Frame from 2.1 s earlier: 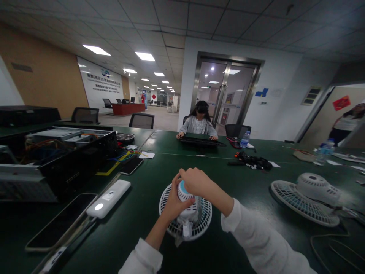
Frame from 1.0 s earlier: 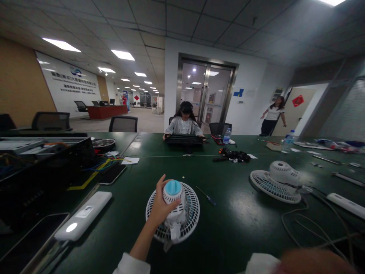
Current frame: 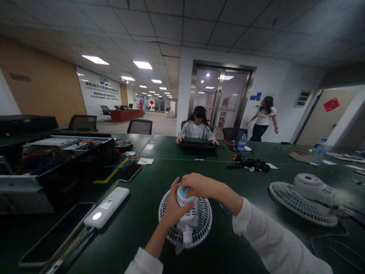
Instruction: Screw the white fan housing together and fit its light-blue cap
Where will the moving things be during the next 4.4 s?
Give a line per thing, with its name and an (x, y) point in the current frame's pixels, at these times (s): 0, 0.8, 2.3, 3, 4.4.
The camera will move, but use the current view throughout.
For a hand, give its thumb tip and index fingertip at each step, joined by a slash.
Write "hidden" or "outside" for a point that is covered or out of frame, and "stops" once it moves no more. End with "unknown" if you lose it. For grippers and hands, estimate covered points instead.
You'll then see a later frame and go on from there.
right hand: (187, 195)/(180, 192) (183, 183)/(181, 179) (188, 196)/(184, 190) (182, 187)/(184, 186) (189, 191)/(182, 188)

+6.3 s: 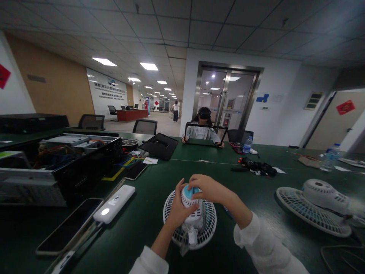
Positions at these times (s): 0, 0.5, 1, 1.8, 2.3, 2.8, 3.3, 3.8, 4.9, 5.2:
right hand: (192, 199)/(188, 193) (184, 184)/(188, 183) (191, 189)/(188, 183) (192, 192)/(192, 189) (190, 184)/(190, 184) (193, 195)/(189, 189) (190, 184)/(189, 181) (192, 193)/(190, 190) (195, 194)/(189, 188) (189, 189)/(191, 189)

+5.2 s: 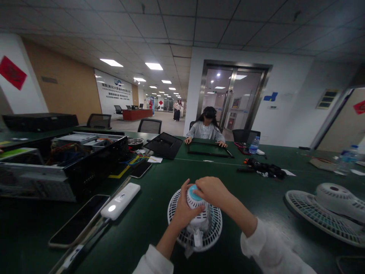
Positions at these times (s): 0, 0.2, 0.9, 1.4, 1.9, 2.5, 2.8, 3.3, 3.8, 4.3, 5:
right hand: (194, 190)/(196, 189) (195, 185)/(198, 191) (198, 190)/(196, 190) (194, 185)/(194, 185) (201, 195)/(193, 191) (196, 187)/(193, 183) (198, 187)/(194, 187) (197, 193)/(194, 190) (195, 187)/(193, 183) (200, 192)/(193, 189) (193, 187)/(196, 188)

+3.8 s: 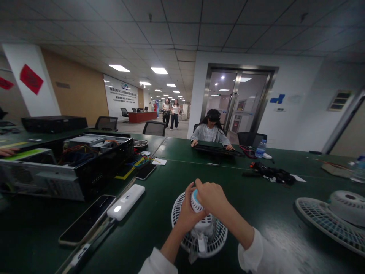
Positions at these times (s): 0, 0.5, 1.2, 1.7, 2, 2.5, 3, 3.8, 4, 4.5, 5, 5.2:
light-blue round cap: (197, 196) (200, 196) (199, 196) (200, 196) (200, 196) (198, 196) (201, 196) (199, 196) (200, 196) (201, 194) (206, 193) (214, 195)
left hand: (209, 211)/(194, 184) (208, 210)/(194, 184) (208, 210)/(193, 183) (208, 211)/(193, 184) (207, 211)/(193, 184) (209, 211)/(194, 184) (208, 211)/(193, 183) (208, 209)/(194, 183) (208, 209)/(194, 183) (187, 192)/(184, 183) (185, 201)/(180, 207) (189, 202)/(182, 202)
right hand: (200, 191)/(197, 186) (205, 196)/(198, 192) (198, 190)/(200, 192) (204, 193)/(199, 193) (201, 198)/(198, 194) (201, 188)/(198, 185) (206, 198)/(197, 194) (198, 186)/(203, 192) (199, 191)/(200, 188) (203, 198)/(201, 194) (207, 193)/(204, 191) (216, 196)/(212, 194)

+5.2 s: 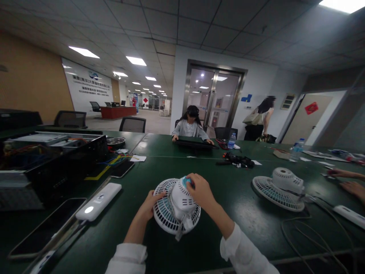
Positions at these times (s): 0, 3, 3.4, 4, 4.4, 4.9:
white fan with motor housing: (178, 204) (158, 212) (156, 209) (154, 207) stops
light-blue round cap: (187, 182) (240, 198) stops
left hand: (166, 191)/(160, 192) (138, 206)/(132, 200) (168, 195)/(157, 178) (162, 200)/(156, 182) stops

